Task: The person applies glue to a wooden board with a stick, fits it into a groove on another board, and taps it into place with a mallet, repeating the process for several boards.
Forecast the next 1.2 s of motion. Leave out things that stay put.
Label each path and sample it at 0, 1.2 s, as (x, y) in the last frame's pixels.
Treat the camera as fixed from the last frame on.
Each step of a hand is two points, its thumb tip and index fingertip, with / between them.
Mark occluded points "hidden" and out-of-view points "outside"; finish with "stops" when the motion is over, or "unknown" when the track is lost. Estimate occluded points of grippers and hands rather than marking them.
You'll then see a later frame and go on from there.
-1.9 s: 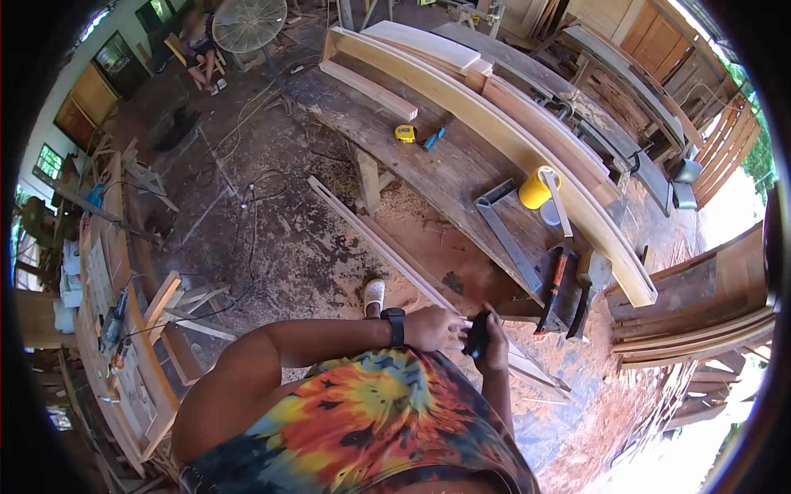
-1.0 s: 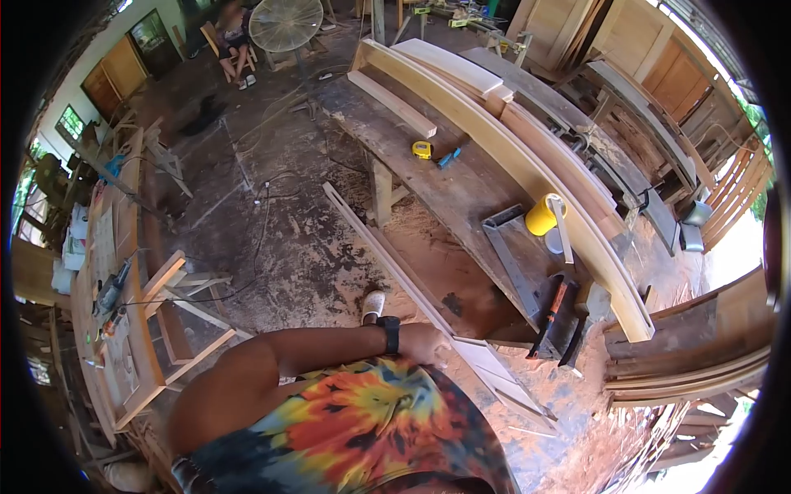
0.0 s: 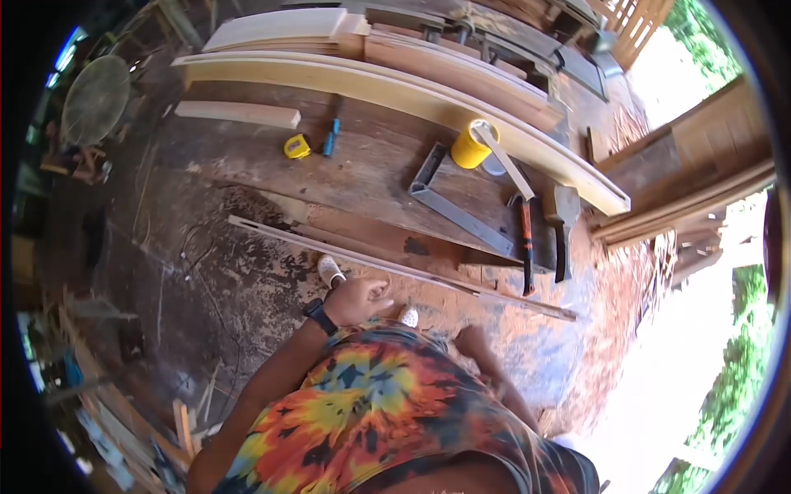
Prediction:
left hand: (393, 307)/(386, 290) (357, 180)/(349, 182)
right hand: (460, 339)/(461, 336) (510, 174)/(511, 153)

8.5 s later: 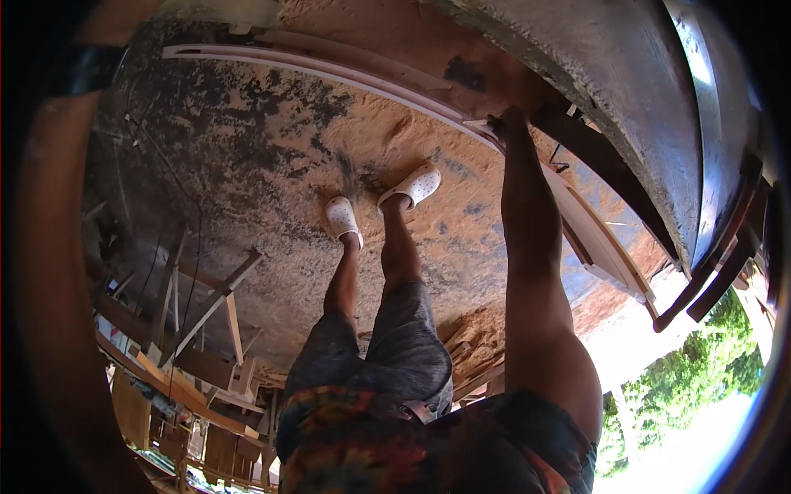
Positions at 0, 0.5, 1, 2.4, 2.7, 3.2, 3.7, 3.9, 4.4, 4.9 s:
flat wooden glue stick: (480, 123) hidden hidden hidden hidden hidden hidden hidden (610, 161) (457, 278)
right hand: (503, 106)/(499, 108) (507, 129)/(500, 131) (498, 137)/(495, 138) unknown

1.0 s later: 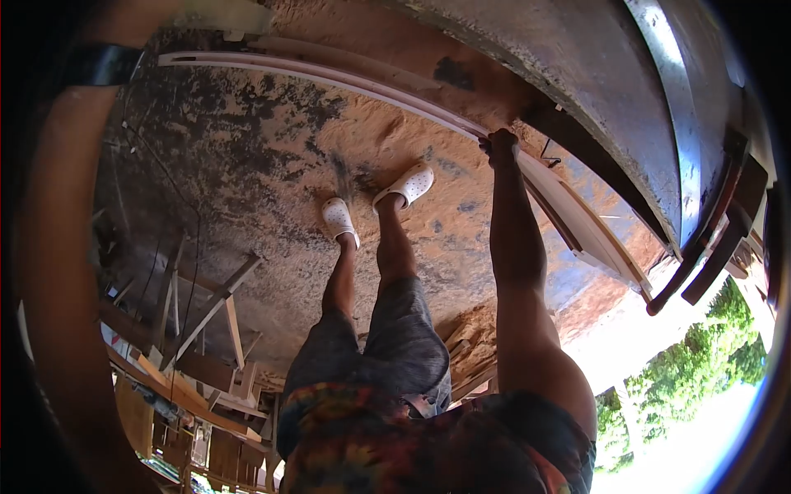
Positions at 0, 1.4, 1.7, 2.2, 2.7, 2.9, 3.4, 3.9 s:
flat wooden glue stick: hidden hidden hidden hidden hidden hidden (590, 146) (447, 266)

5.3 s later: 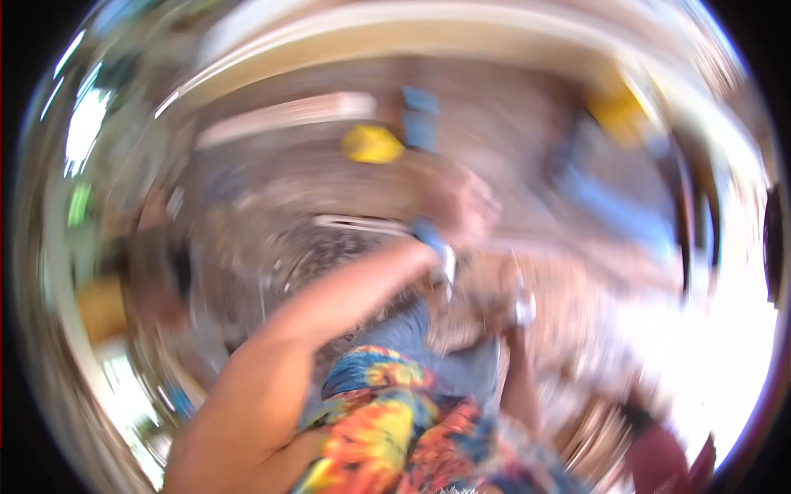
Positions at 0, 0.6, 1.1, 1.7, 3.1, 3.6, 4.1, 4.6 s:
flat wooden glue stick: hidden (537, 274) (549, 261) (549, 259) (553, 262) (555, 262) (554, 257) (553, 265)
left hand: (497, 209)/(484, 205) (517, 235)/(522, 223) (513, 236)/(523, 223) (517, 240)/(521, 224) (509, 234)/(517, 222) (518, 241)/(525, 224) stops
right hand: (500, 309)/(500, 306) (521, 283)/(526, 278) (536, 262)/(540, 262) (535, 260)/(538, 259) (550, 267)/(544, 269) (557, 270)/(551, 273) (554, 263)/(547, 265) (554, 273)/(547, 275)

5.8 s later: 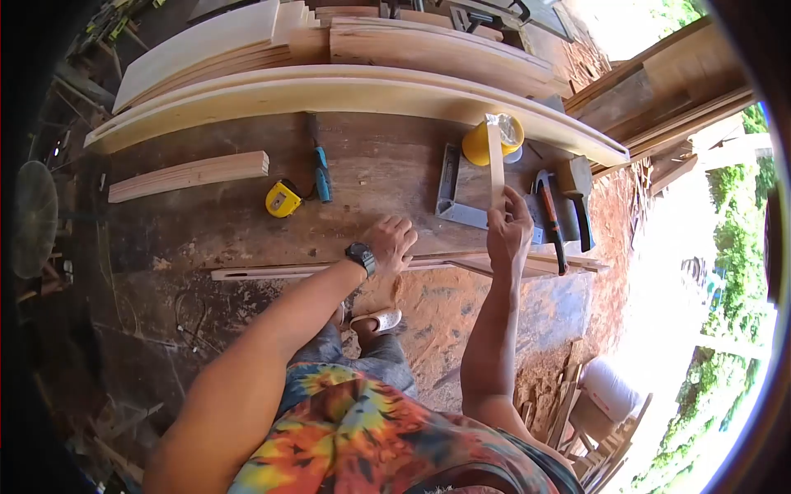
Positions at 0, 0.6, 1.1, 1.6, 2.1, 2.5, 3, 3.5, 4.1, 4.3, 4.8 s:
flat wooden glue stick: (496, 165) (479, 149) (457, 130) (467, 124) (432, 125) (427, 111) (447, 112) (525, 157) (551, 235) (487, 192) (439, 118)
right hand: (495, 209)/(504, 190) (461, 192)/(468, 187) (436, 168)/(450, 158) (457, 168)/(473, 154) (414, 165)/(424, 153) (407, 141)/(415, 132) (446, 150)/(459, 139) (533, 196)/(542, 180) (538, 267)/(548, 258) (484, 238)/(496, 228) (431, 152)/(441, 146)

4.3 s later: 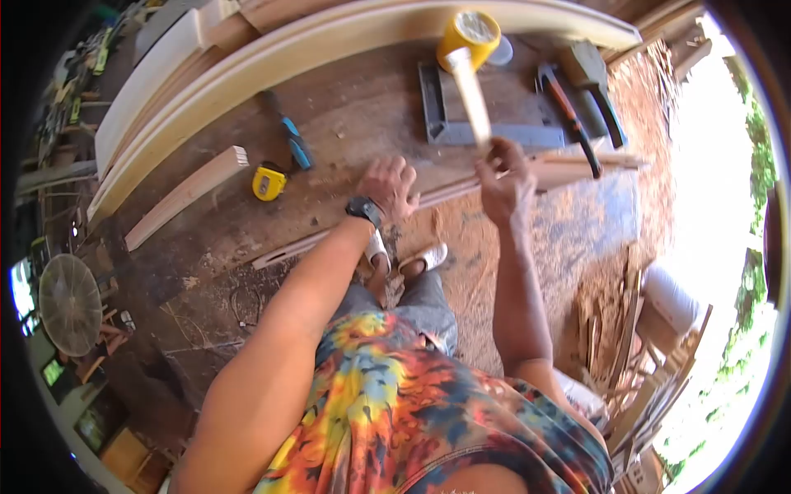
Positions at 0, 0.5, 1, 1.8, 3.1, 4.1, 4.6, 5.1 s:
flat wooden glue stick: (472, 103) (396, 40) (391, 37) (391, 49) stops
thin wooden slat: (183, 195) (183, 195) (183, 195) (183, 195) (170, 333) (255, 395) (315, 358) (349, 332)
left hand: (415, 195)/(406, 176) (412, 196)/(406, 174) (412, 198)/(406, 172) (249, 221)/(252, 227) (188, 376)/(187, 355) (303, 448)/(297, 425) (331, 391)/(340, 375) (352, 351)/(364, 346)
right hand: (481, 158)/(493, 142) (395, 79)/(406, 68) (379, 72)/(401, 53) (237, 197)/(216, 176) (334, 262)/(317, 229) (498, 250)/(497, 224) (512, 253)/(514, 226) (523, 247)/(528, 224)

